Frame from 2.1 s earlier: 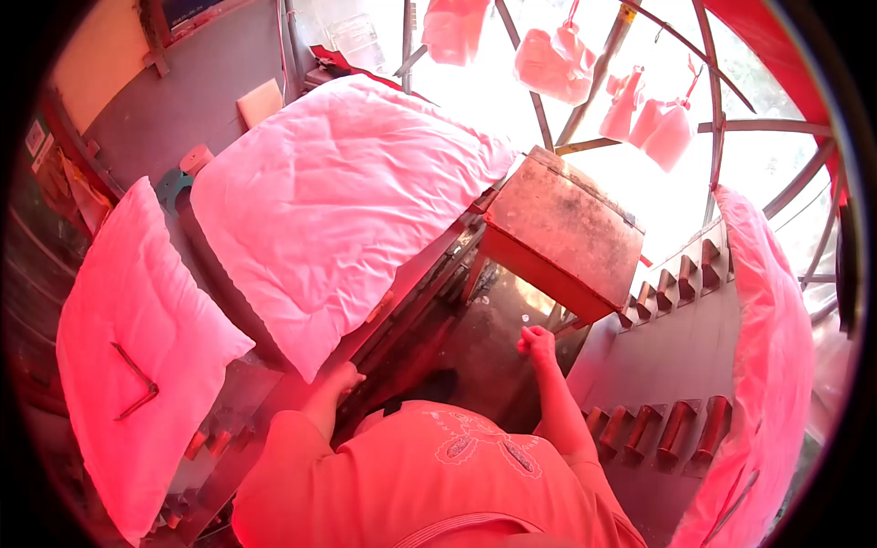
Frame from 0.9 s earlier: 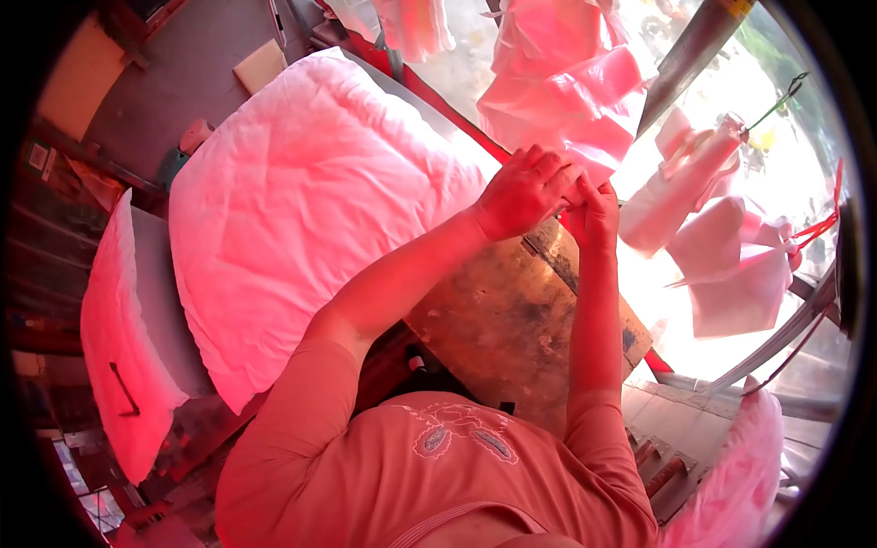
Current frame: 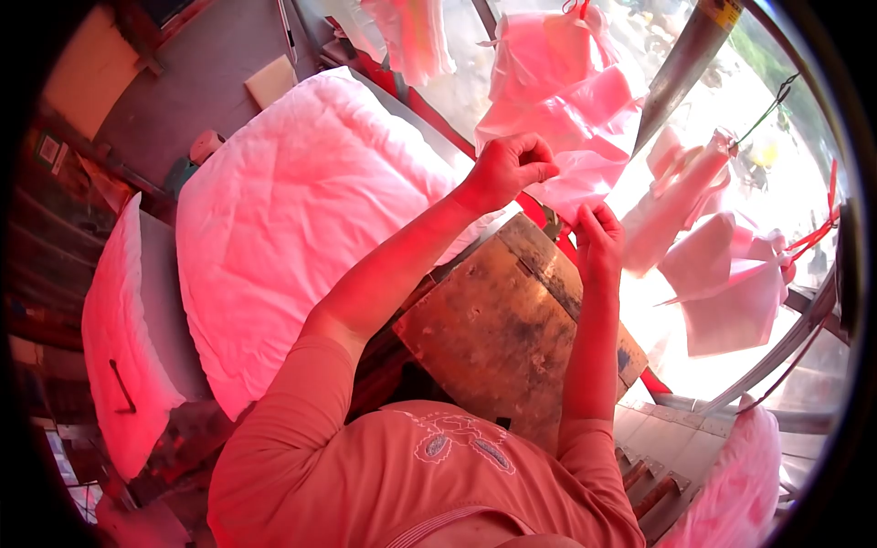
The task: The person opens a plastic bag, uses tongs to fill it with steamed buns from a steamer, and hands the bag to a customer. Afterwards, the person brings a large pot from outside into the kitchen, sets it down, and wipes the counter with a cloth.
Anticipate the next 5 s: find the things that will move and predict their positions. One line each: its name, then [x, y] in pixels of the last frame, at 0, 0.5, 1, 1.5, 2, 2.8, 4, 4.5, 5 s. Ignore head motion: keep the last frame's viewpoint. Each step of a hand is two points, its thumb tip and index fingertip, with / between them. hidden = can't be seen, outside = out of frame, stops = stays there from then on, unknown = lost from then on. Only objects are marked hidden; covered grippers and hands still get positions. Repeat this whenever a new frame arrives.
small clear plastic bag: [569, 158] [567, 154] [582, 153] [533, 128] [408, 255] [504, 339] [457, 304] stops
large clear plastic bag: hidden hidden hidden hidden hidden hidden [386, 47] [398, 45] [362, 113]
left hand: [553, 171]/[550, 166] [568, 190]/[571, 188] [556, 161]/[553, 158] [534, 185]/[535, 181] [432, 334]/[427, 328] [357, 350]/[360, 336] [386, 88]/[384, 72] [392, 65]/[390, 66] [369, 191]/[367, 187]
right hand: [585, 206]/[577, 205] [589, 196]/[589, 188] [589, 203]/[590, 196] [560, 214]/[536, 191] [466, 192]/[460, 183] [563, 301]/[571, 300] [395, 91]/[395, 77] [436, 69]/[405, 70] [391, 99]/[375, 106]

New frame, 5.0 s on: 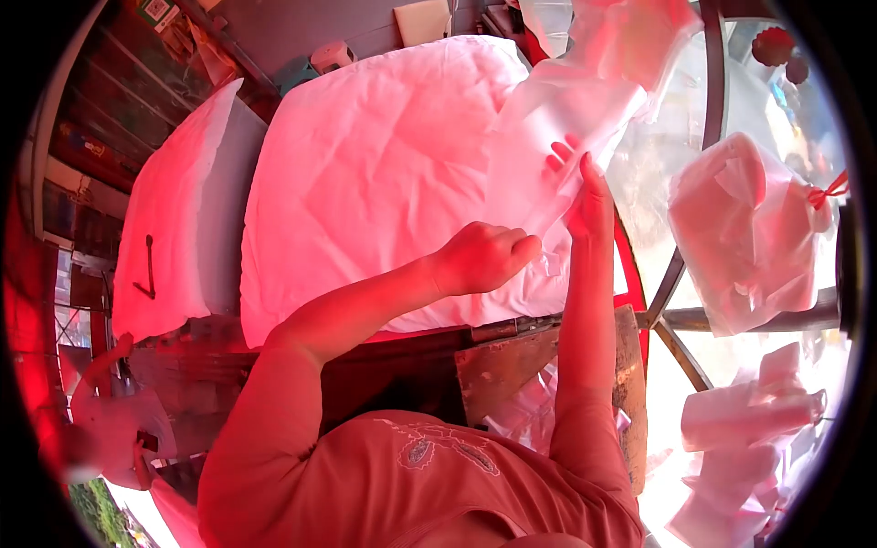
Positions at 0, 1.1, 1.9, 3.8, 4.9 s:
large clear plastic bag: [555, 151] [215, 431] [217, 459] [207, 463] [158, 416]
left hand: [521, 256]/[522, 252] [184, 416]/[190, 417] [192, 435]/[192, 436] [220, 517]/[217, 515] [184, 453]/[183, 455]
right hand: [596, 154]/[566, 140] [196, 400]/[184, 382] [188, 434]/[193, 432] [189, 398]/[192, 403] [167, 389]/[163, 382]

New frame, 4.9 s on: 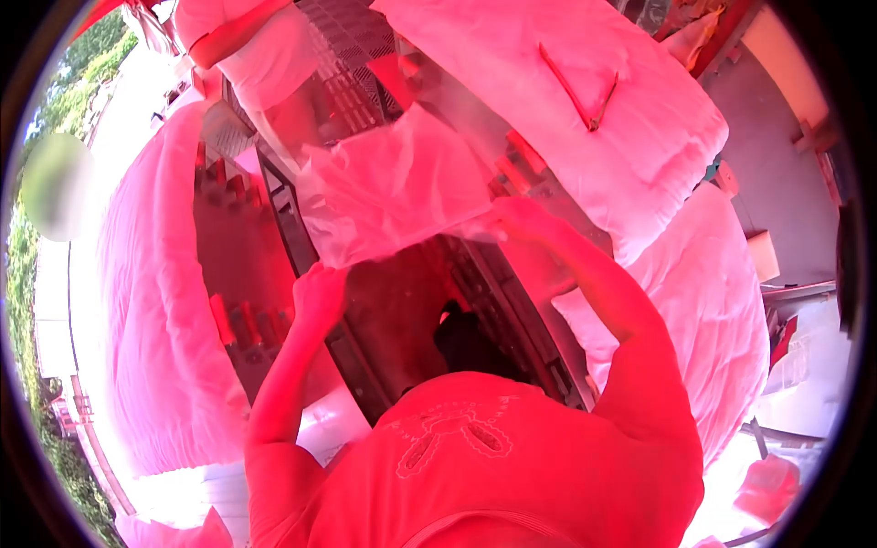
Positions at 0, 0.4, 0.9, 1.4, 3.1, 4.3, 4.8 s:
large clear plastic bag: [393, 188] [385, 183] [540, 15] hidden [618, 23] [583, 25] [594, 31]
metal tongs: [582, 93] [582, 93] [685, 122] [719, 200] [651, 193] [624, 92] [651, 87]
white quilt cover: [582, 103] [582, 103] [545, 102] [536, 50] [517, 5] stops
twisted steamed bun: hidden hidden hidden [585, 144] [616, 152] hidden hidden
twisted steamed bun: hidden hidden hidden [613, 157] [632, 186] hidden hidden
left hand: [348, 277]/[336, 273] [365, 117]/[371, 120] [619, 104]/[628, 103] outside outside outside [622, 19]/[628, 30]
right hand: [483, 213]/[483, 190] [567, 90]/[603, 76] [667, 129]/[676, 138] [689, 196]/[694, 206] [663, 214]/[676, 199] [646, 102]/[656, 98] [661, 89]/[659, 98]

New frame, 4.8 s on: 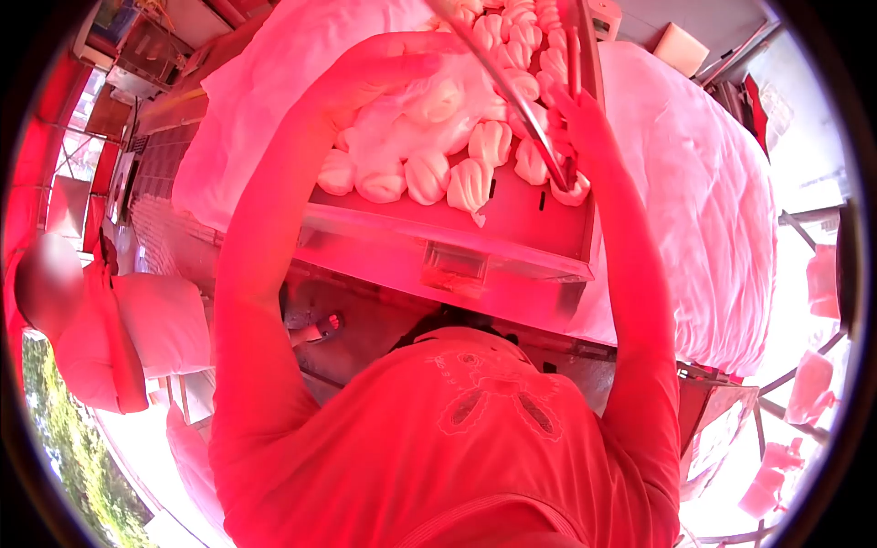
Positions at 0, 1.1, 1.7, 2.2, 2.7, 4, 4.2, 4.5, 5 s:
large clear plastic bag: [411, 116] [399, 104] [367, 74] [360, 79] [352, 84] [354, 73] [361, 63] [370, 66] [455, 157]
metal tongs: [534, 89] [529, 219] [398, 59] [406, 120] [414, 180] [445, 42] [471, 42] outside outside
twisted steamed bun: [426, 177] [452, 195] hidden hidden hidden hidden hidden hidden hidden
twisted steamed bun: [470, 185] [501, 209] hidden hidden hidden hidden hidden hidden hidden
twisted steamed bun: [381, 181] [381, 181] [381, 181] [381, 181] [428, 191] hidden hidden hidden hidden
twisted steamed bun: [336, 171] [336, 171] [336, 171] [336, 171] [373, 185] hidden hidden hidden hidden
left hand: [435, 52]/[452, 46] [341, 36]/[363, 15] [327, 26]/[341, 9] unknown
right hand: [556, 93]/[559, 108] [575, 229]/[568, 207] [447, 75]/[443, 51] unknown

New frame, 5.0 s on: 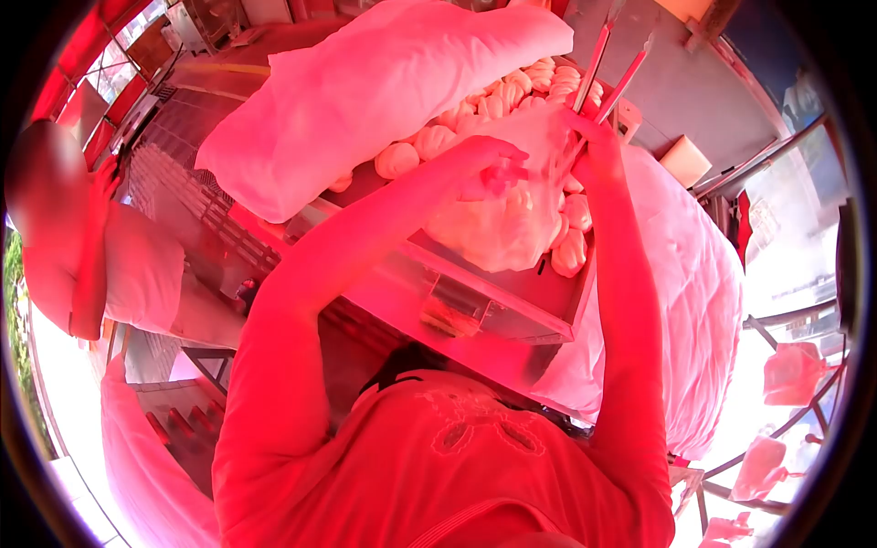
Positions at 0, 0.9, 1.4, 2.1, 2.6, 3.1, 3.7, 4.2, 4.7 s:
large clear plastic bag: [504, 205] [453, 158] [212, 267] [311, 336] [351, 375] [499, 457] [528, 539] outside hidden
metal tongs: [599, 99] [541, 164] [290, 72] [673, 285] [670, 251] [563, 338] hidden hidden hidden
white quilt cover: [377, 96] [377, 96] [345, 95] [449, 139] [484, 182] [484, 182] [484, 182] hidden hidden
left hand: [519, 151]/[525, 154] outside [151, 263]/[157, 262] [292, 345]/[288, 346] [329, 378]/[323, 382] [474, 445]/[476, 449] [579, 529]/[573, 530] outside unknown
right hand: [570, 110]/[574, 98] [515, 163]/[509, 173] [319, 83]/[330, 72] [645, 297]/[640, 286] [626, 280]/[645, 290] [616, 413]/[637, 404] unknown

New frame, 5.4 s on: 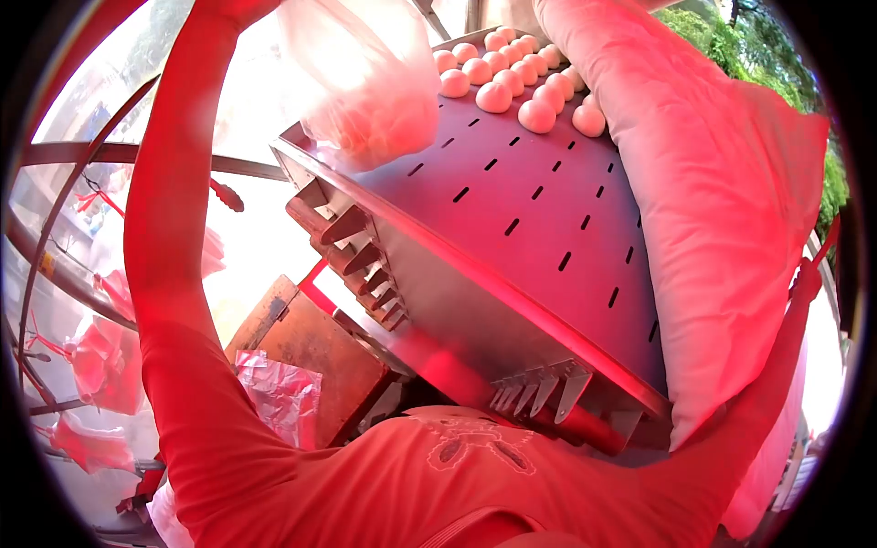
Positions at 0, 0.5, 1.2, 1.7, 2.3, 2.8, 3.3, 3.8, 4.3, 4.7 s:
large clear plastic bag: [363, 89] [401, 96] [392, 97] [368, 104] [366, 94] [374, 104] [369, 94] [340, 107] [345, 120] [374, 100]
metal tongs: [819, 253] [576, 124] [553, 91] [484, 78] [421, 7] [532, 81] [505, 95] [373, 64] [377, 49] [515, 32]
white quilt cover: [706, 192] [651, 130] stops
round steamed bun: [537, 116] [521, 104] hidden hidden hidden hidden hidden hidden hidden hidden
round steamed bun: [589, 119] [589, 119] [548, 92] [478, 86] [318, 85] [334, 80] [328, 76] [316, 88] [306, 99] [299, 106]
round steamed bun: hidden hidden hidden hidden hidden hidden [475, 87] [335, 78] [320, 99] [337, 100]
left hand: outside [347, 6]/[368, 20] [330, 57]/[362, 8] [294, 74]/[322, 32] [289, 65]/[305, 32] [258, 88]/[281, 40] [274, 72]/[298, 26] [264, 50]/[287, 25] [255, 68]/[271, 52] [263, 77]/[280, 46]
right hand: [807, 248]/[818, 256] [602, 153]/[606, 127] [580, 117]/[590, 109] [524, 129]/[532, 117] [461, 46]/[463, 32] [538, 98]/[551, 89] [512, 104]/[517, 94] [402, 96]/[416, 97] [392, 89]/[407, 58] [511, 57]/[518, 56]

